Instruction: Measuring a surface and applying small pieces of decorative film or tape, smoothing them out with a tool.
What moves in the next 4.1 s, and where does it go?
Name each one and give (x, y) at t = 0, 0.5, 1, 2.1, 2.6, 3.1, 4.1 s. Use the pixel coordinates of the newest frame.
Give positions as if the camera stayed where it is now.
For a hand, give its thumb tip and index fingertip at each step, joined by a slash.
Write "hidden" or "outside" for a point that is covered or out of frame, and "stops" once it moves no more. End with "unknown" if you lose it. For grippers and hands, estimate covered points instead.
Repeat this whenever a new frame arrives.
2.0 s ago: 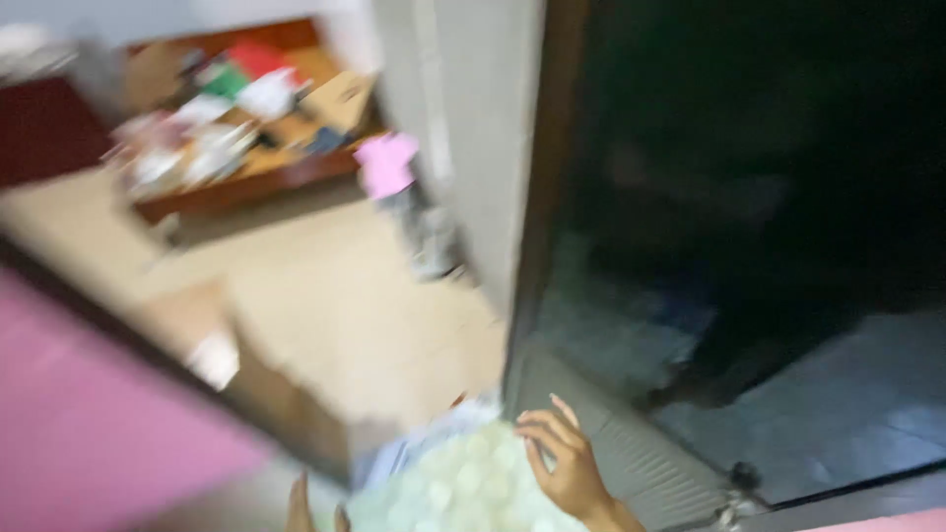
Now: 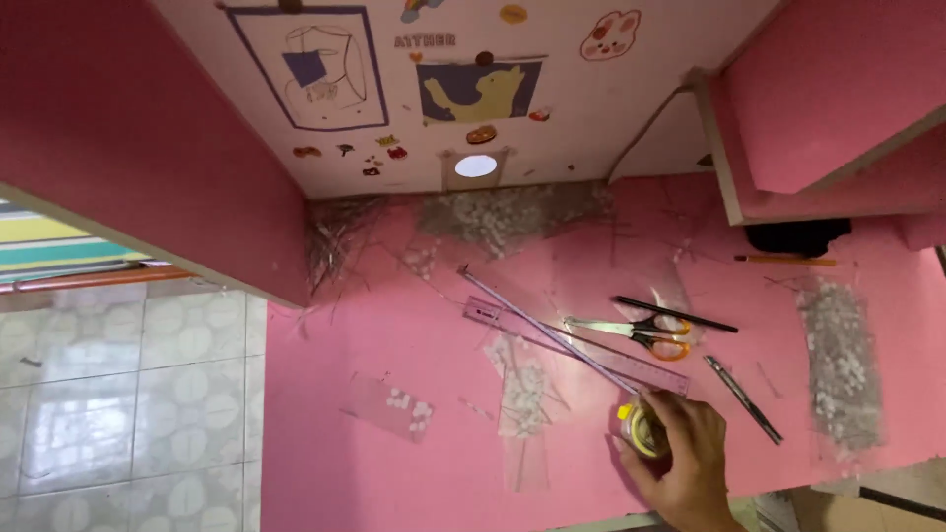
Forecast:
yellow tape measure: (643, 427) (654, 428) (672, 469) (672, 469) (672, 469) (674, 441) (714, 345)
pink plastic ruler: (573, 346) (573, 346) (573, 346) (573, 346) (573, 346) (573, 346) (601, 317)
orange-handled scissors: (639, 331) (639, 331) (639, 331) (639, 331) (639, 331) (639, 331) (667, 288)
black pen: (676, 313) (676, 313) (676, 313) (676, 313) (676, 313) (676, 313) (703, 274)
silver craft knife: (743, 399) (743, 399) (743, 399) (743, 399) (743, 399) (743, 399) (779, 398)
small clear film piece with white blossoms: (392, 406) (392, 406) (392, 406) (502, 385) hidden hidden hidden
bunch of clear floral film scraps: (522, 396) (522, 396) (510, 383) (516, 394) (620, 217) (625, 272) (625, 272)
right hand: (617, 441)/(646, 393) (622, 440)/(662, 389) (510, 436)/(537, 363) (512, 415)/(509, 409) (602, 211)/(694, 171) (639, 443)/(670, 395) (696, 362)/(712, 314)

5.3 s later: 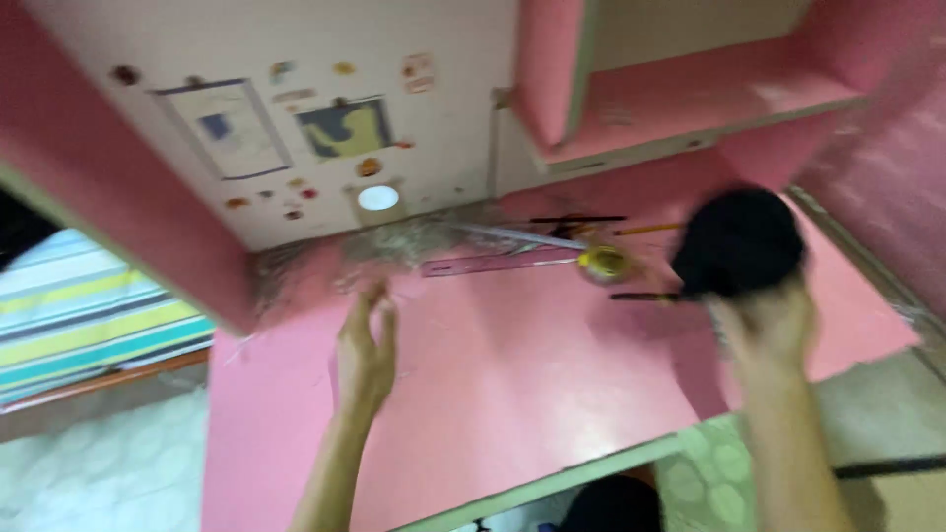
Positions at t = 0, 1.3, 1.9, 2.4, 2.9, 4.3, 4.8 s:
balled-up black cloth: (738, 244) (803, 431) (777, 435) (552, 394) (562, 373) (571, 363) (399, 386)
right hand: (789, 252)/(764, 224) (858, 467)/(840, 423) (849, 456)/(812, 413) (562, 424)/(563, 382) (727, 312)/(747, 283) (541, 390)/(542, 341) (359, 433)/(357, 379)

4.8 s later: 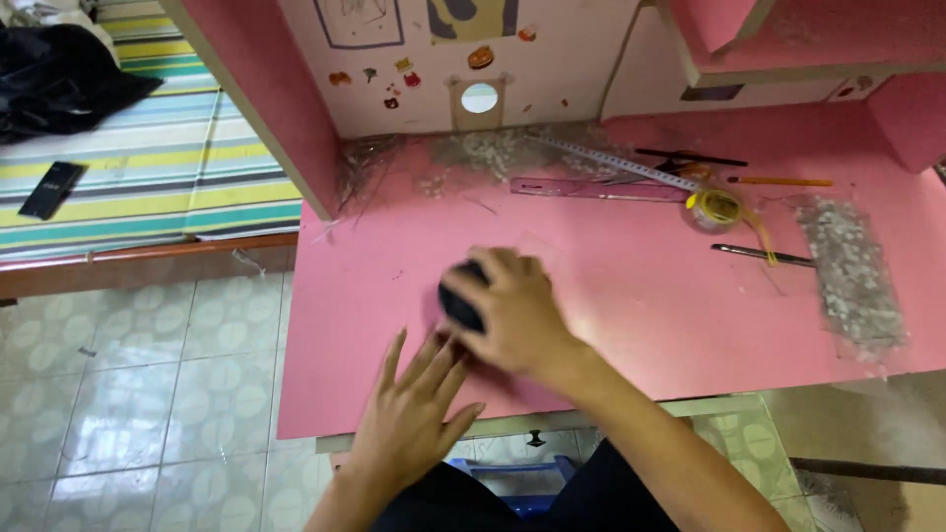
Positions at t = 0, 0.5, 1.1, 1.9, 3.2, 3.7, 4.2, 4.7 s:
balled-up black cloth: (473, 296) (554, 225) (561, 233) (485, 294) (520, 382) (566, 339) (590, 367) (650, 285)
long clear film strip with white flower and stem: (484, 283) (497, 296) (500, 284) hidden (522, 304) (519, 321) (523, 320) (524, 315)
left hand: (482, 401)/(467, 360) (480, 406)/(467, 351) (470, 367)/(454, 331) (489, 401)/(474, 348) (524, 270)/(516, 235) (525, 268)/(512, 238) (522, 310)/(504, 285) (526, 426)/(508, 373)
right hand: (445, 328)/(448, 277) (526, 247)/(527, 207) (539, 255)/(542, 216) (482, 305)/(465, 266) (520, 399)/(487, 354) (546, 366)/(532, 321) (582, 375)/(565, 340) (636, 265)/(660, 241)

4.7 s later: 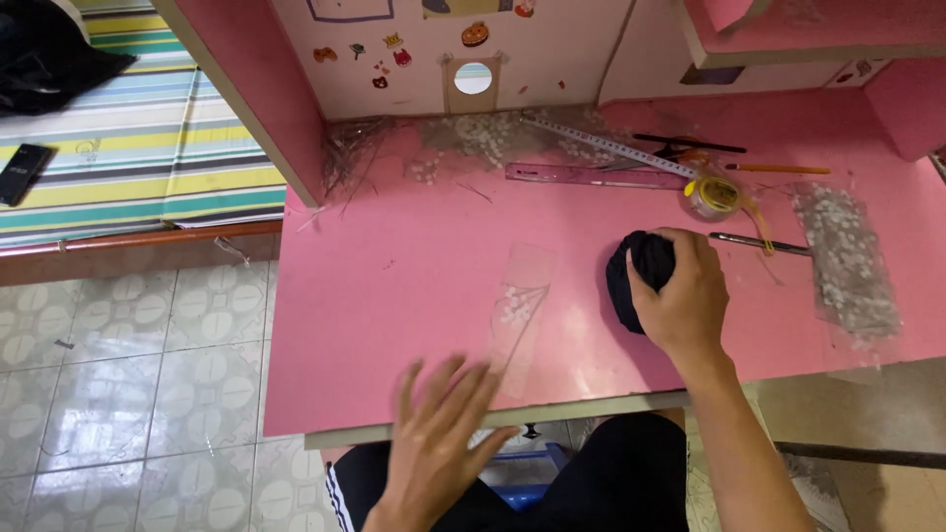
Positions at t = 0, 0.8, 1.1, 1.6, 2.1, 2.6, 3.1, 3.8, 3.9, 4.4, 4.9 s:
balled-up black cloth: (643, 278) (387, 352) (552, 271) (422, 379) (696, 324) (486, 271) (627, 256) (597, 266) (621, 260) (618, 258) (481, 305)
long clear film strip with white flower and stem: (516, 310) (256, 461) (352, 348) (322, 308) (514, 284) (511, 292) (515, 288) (505, 292) (472, 281) (463, 337) (451, 304)
left hand: (518, 425)/(499, 370) (60, 476)/(87, 438) (237, 351)/(256, 329) (230, 329)/(233, 303) (427, 283)/(416, 240) (446, 287)/(438, 259) (445, 284)/(427, 268) (431, 296)/(432, 271) (417, 316)/(419, 290) (460, 300)/(445, 265) (414, 251)/(426, 228)
right hand: (630, 258)/(655, 234) (358, 377)/(354, 338) (526, 279)/(526, 256) (411, 417)/(399, 352) (680, 311)/(698, 280) (468, 289)/(453, 253) (612, 249)/(619, 216) (580, 267)/(585, 231) (601, 257)/(610, 223) (606, 257)/(611, 221) (468, 328)/(459, 287)

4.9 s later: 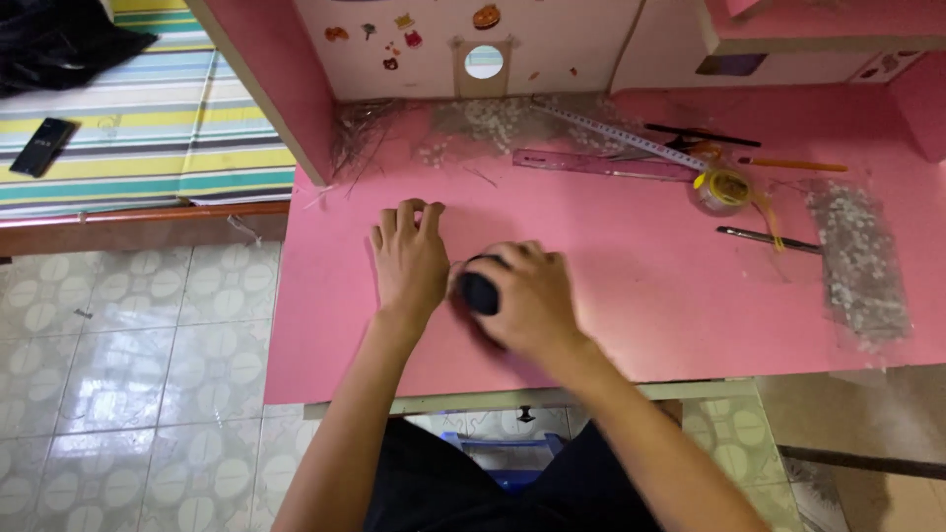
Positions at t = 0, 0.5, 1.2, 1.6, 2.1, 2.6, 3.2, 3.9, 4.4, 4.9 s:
balled-up black cloth: (488, 287) (484, 278) (589, 273) (592, 250) (612, 257) (612, 257) (612, 257) (612, 257) (612, 257) (598, 280)
long clear film strip with white flower and stem: (458, 287) (448, 311) (431, 353) (345, 294) (344, 276) stops
short clear film piece with white petals: hidden hidden hidden hidden hidden hidden (940, 234) (527, 187) (467, 156) (504, 240)
clear film offcut: hidden hidden hidden hidden hidden hidden (942, 233) (544, 197) (576, 158) (592, 182)
left hand: (424, 232)/(436, 209) (413, 240)/(428, 216) (432, 352)/(437, 322) (380, 301)/(340, 274) (492, 272)/(483, 232) (534, 222)/(544, 198) (533, 215)/(543, 196) (524, 193)/(518, 171) (451, 142)/(456, 145) (479, 222)/(486, 224)
right hand: (474, 309)/(466, 268) (466, 299)/(457, 256) (570, 269)/(570, 237) (571, 244)/(579, 214) (759, 233)/(774, 220) (871, 293)/(881, 277) outside (557, 174)/(565, 168) (610, 141)/(609, 135) (583, 295)/(595, 235)

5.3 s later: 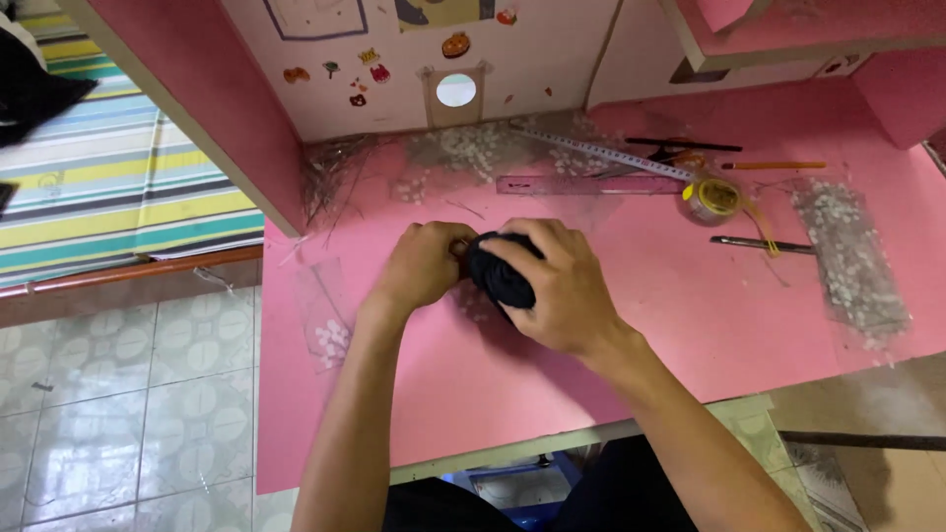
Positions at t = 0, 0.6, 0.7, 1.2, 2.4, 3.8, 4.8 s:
balled-up black cloth: (506, 273) (501, 291) (499, 304) (493, 300) (533, 358) (513, 268) (523, 293)
short clear film piece with white petals: (476, 300) hidden hidden hidden (498, 302) (492, 377) (461, 328)
left hand: (459, 256)/(481, 249) (461, 269)/(463, 249) (467, 272)/(462, 251) (466, 272)/(462, 250) (497, 268)/(488, 245) (518, 451)/(511, 413) (422, 350)/(418, 340)
right hand: (500, 289)/(489, 245) (483, 321)/(456, 301) (488, 338)/(457, 318) (484, 337)/(453, 311) (528, 397)/(487, 364) (482, 254)/(480, 228) (498, 291)/(512, 254)

